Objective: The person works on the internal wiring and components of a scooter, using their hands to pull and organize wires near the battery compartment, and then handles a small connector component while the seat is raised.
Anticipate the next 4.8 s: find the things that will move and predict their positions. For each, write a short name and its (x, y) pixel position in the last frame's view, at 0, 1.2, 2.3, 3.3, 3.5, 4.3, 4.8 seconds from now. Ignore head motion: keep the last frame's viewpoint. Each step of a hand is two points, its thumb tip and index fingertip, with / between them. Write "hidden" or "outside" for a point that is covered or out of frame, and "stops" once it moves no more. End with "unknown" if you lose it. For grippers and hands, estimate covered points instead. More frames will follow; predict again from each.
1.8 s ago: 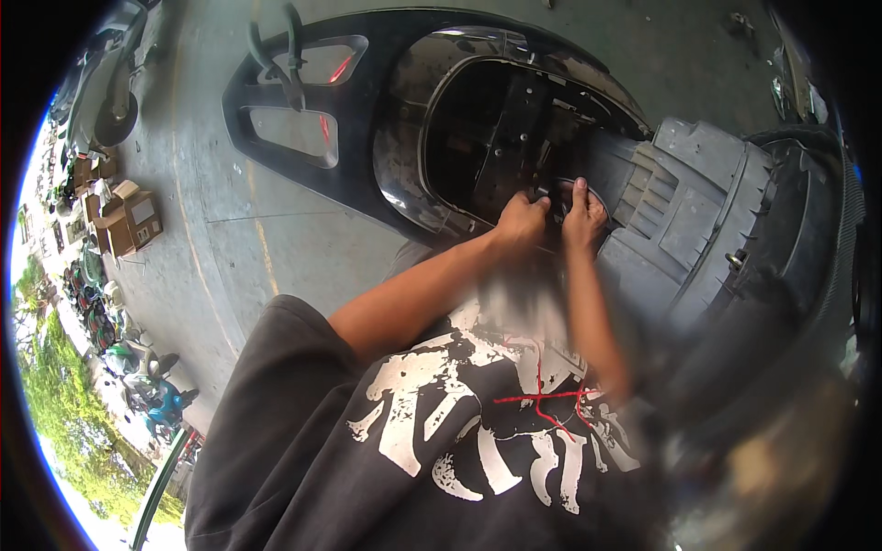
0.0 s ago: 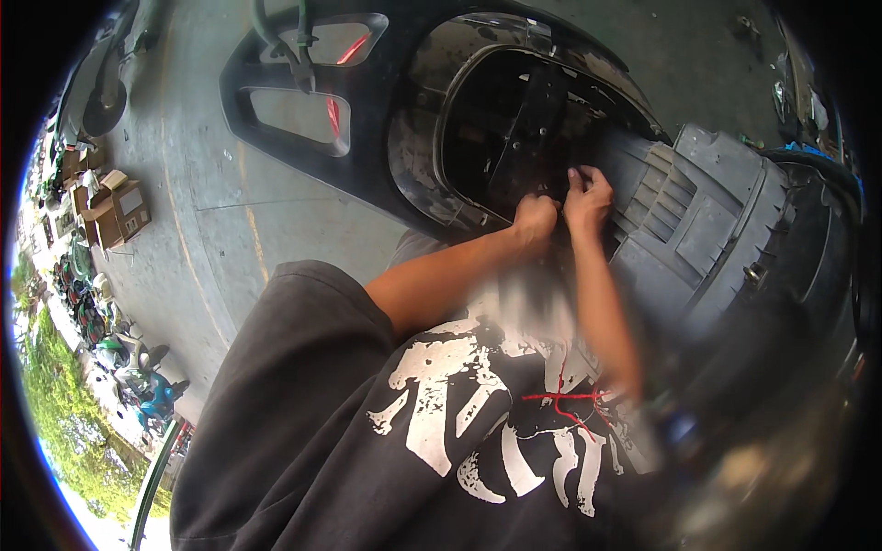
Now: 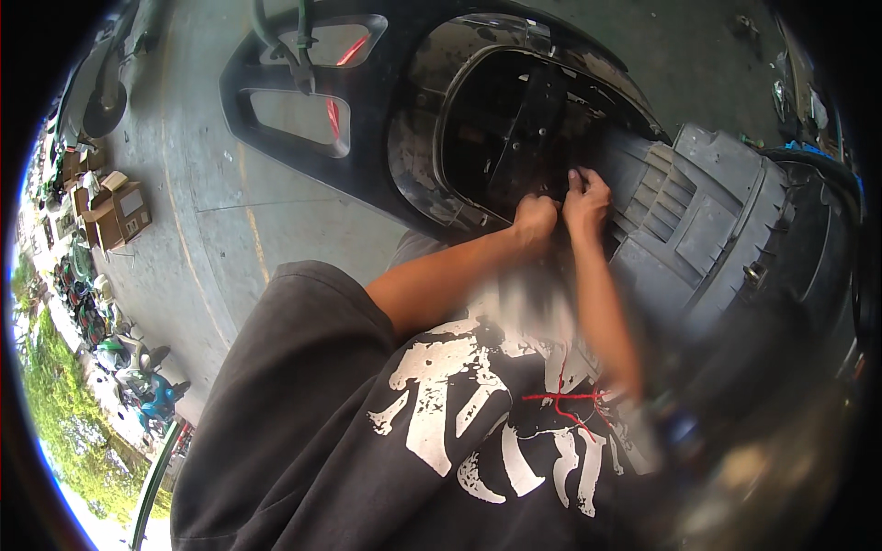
left hand: (551, 204)/(550, 201) (554, 178)/(554, 191) (558, 206)/(558, 188) (572, 170)/(564, 176) (582, 155)/(574, 154) (572, 203)/(569, 190) (556, 196)/(564, 198)
right hand: (571, 174)/(583, 169) (563, 188)/(566, 180) (556, 192)/(568, 167) (564, 189)/(568, 181) (555, 187)/(567, 176) (565, 187)/(568, 170) (561, 184)/(563, 162)

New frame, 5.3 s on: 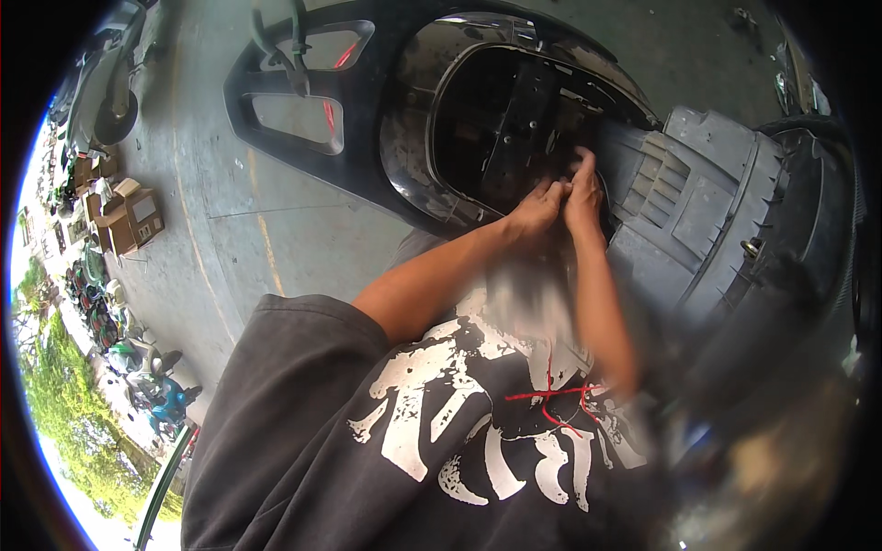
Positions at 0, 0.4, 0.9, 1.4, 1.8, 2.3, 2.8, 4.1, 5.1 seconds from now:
bundle of thin electrical wires: (566, 179) (568, 178) (566, 187) (564, 195) (558, 190) (561, 196) (540, 180) (554, 187) (581, 225)
black electrical tape roll: hidden hidden hidden (550, 214) (537, 197) (538, 193) hidden hidden hidden
left hand: (566, 187)/(568, 188) (569, 183)/(569, 193) (545, 225)/(550, 195) (540, 186)/(530, 186) (543, 185)/(534, 188) (545, 179)/(547, 170) (522, 160)/(528, 158) (533, 149)/(532, 146) (554, 251)/(557, 242)
right hand: (567, 177)/(574, 149) (564, 175)/(567, 153) (558, 188)/(572, 163) (549, 215)/(561, 195) (522, 194)/(547, 191) (529, 193)/(550, 193) (533, 160)/(515, 178) (499, 256)/(508, 273) (524, 323)/(539, 317)

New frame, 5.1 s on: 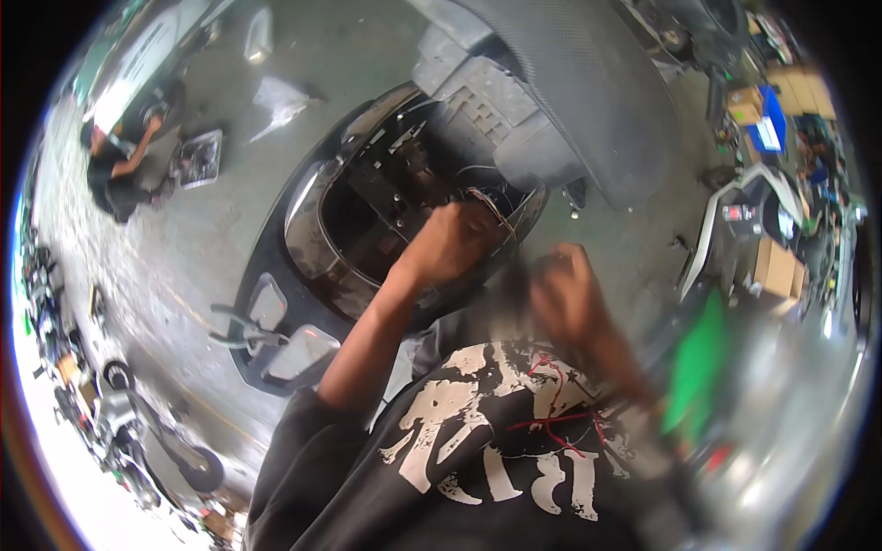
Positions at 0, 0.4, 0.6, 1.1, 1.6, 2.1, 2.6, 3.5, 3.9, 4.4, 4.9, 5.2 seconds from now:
bundle of thin electrical wires: (485, 204) (504, 208) (505, 218) (504, 228) (521, 235) (530, 218) (482, 198) (479, 189) (481, 196) (486, 200) stops
left hand: (494, 239)/(492, 231) (533, 261)/(519, 265) (538, 270)/(529, 280) (573, 289)/(564, 286) (560, 270)/(555, 268) (568, 281)/(565, 262) (519, 241)/(506, 221) (476, 195)/(462, 190) (483, 195)/(468, 188) (479, 208)/(464, 196) stops
right hand: (539, 295)/(544, 279) (553, 269)/(551, 260) (565, 271)/(565, 267) (595, 268)/(594, 262) (603, 286)/(597, 279) (586, 275)/(564, 259) (542, 221)/(532, 213) (495, 201)/(492, 193) (489, 203)/(479, 185) (478, 205)/(473, 171) stops

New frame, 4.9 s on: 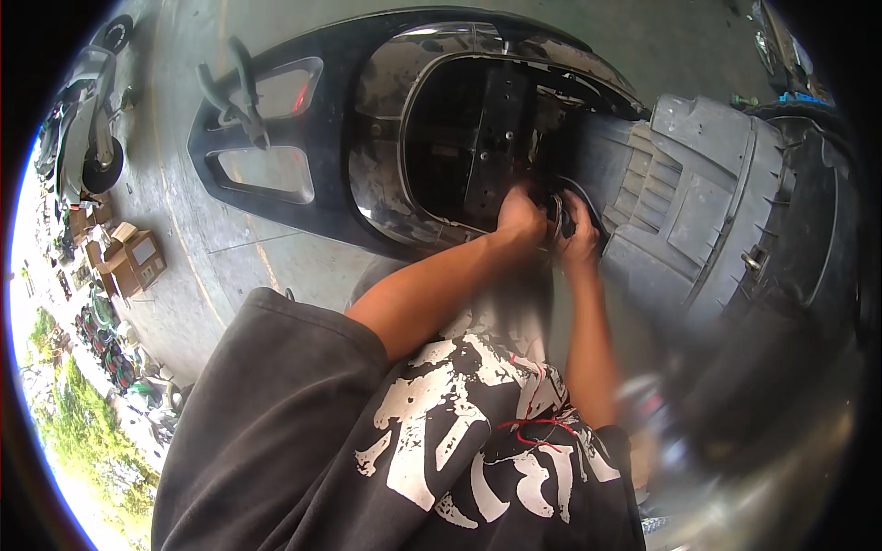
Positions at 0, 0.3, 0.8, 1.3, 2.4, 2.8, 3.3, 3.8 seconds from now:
left hand: (539, 209)/(539, 190) (538, 208)/(540, 188) (543, 206)/(544, 185) (522, 232)/(537, 201) (531, 224)/(533, 206) (538, 199)/(533, 185) stops
right hand: (548, 219)/(571, 190) (545, 220)/(570, 189) (547, 219)/(570, 188) (549, 221)/(572, 187) (563, 214)/(571, 207) (562, 203)/(568, 203) (552, 200)/(561, 183) (550, 193)/(560, 187)

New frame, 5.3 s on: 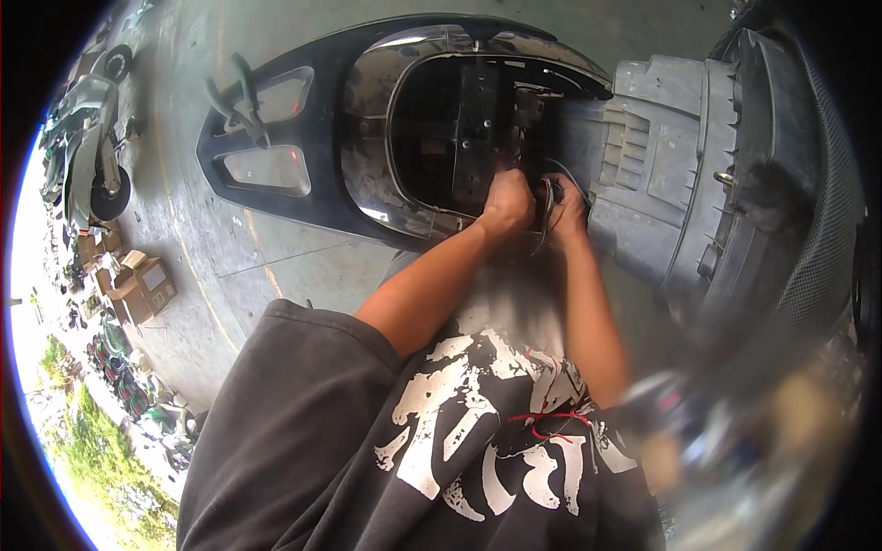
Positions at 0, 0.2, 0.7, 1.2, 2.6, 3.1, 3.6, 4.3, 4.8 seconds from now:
black electrical tape roll: (555, 191) (553, 191) hidden hidden hidden hidden hidden hidden (533, 194)
left hand: (530, 197)/(523, 196) (527, 195)/(515, 198) (535, 156)/(537, 178) (549, 186)/(532, 192) (527, 183)/(544, 159) (518, 180)/(536, 181) (527, 182)/(537, 171) (529, 184)/(533, 172) (527, 182)/(527, 172)
right hand: (539, 190)/(542, 177) (536, 191)/(540, 179) (535, 191)/(541, 179) (541, 190)/(546, 184) (541, 192)/(553, 177) (550, 201)/(541, 186) (536, 213)/(533, 192) (525, 205)/(542, 184) (519, 201)/(534, 196)

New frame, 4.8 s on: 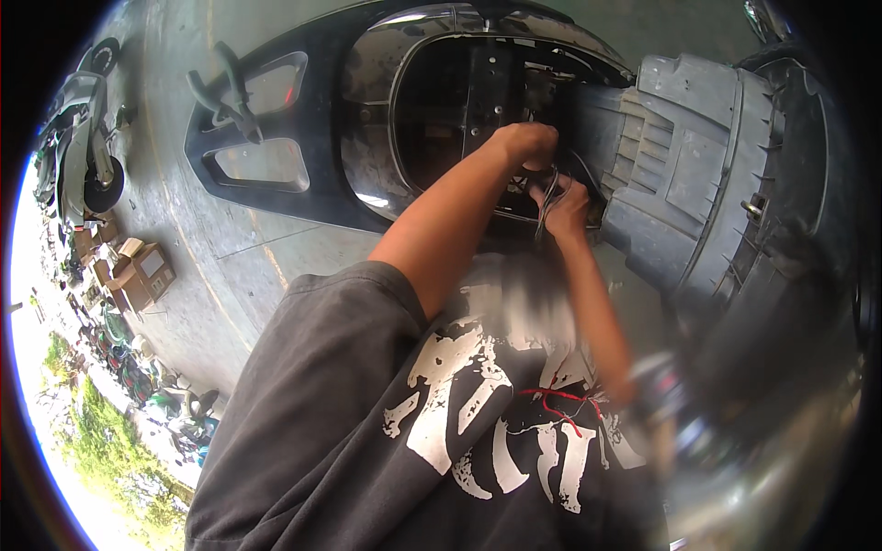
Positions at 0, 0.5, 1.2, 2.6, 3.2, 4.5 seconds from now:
bundle of thin electrical wires: (551, 191) (549, 191) (570, 197) (557, 198) (561, 184) (561, 192)
left hand: (537, 166)/(537, 156) (536, 163)/(538, 155) (539, 163)/(554, 165) (537, 167)/(557, 172) (544, 150)/(551, 146) (570, 216)/(544, 190)
right hand: (528, 186)/(544, 181) (529, 185)/(546, 184) (566, 184)/(563, 188) (569, 184)/(564, 187) (574, 187)/(560, 189) (594, 179)/(546, 178)

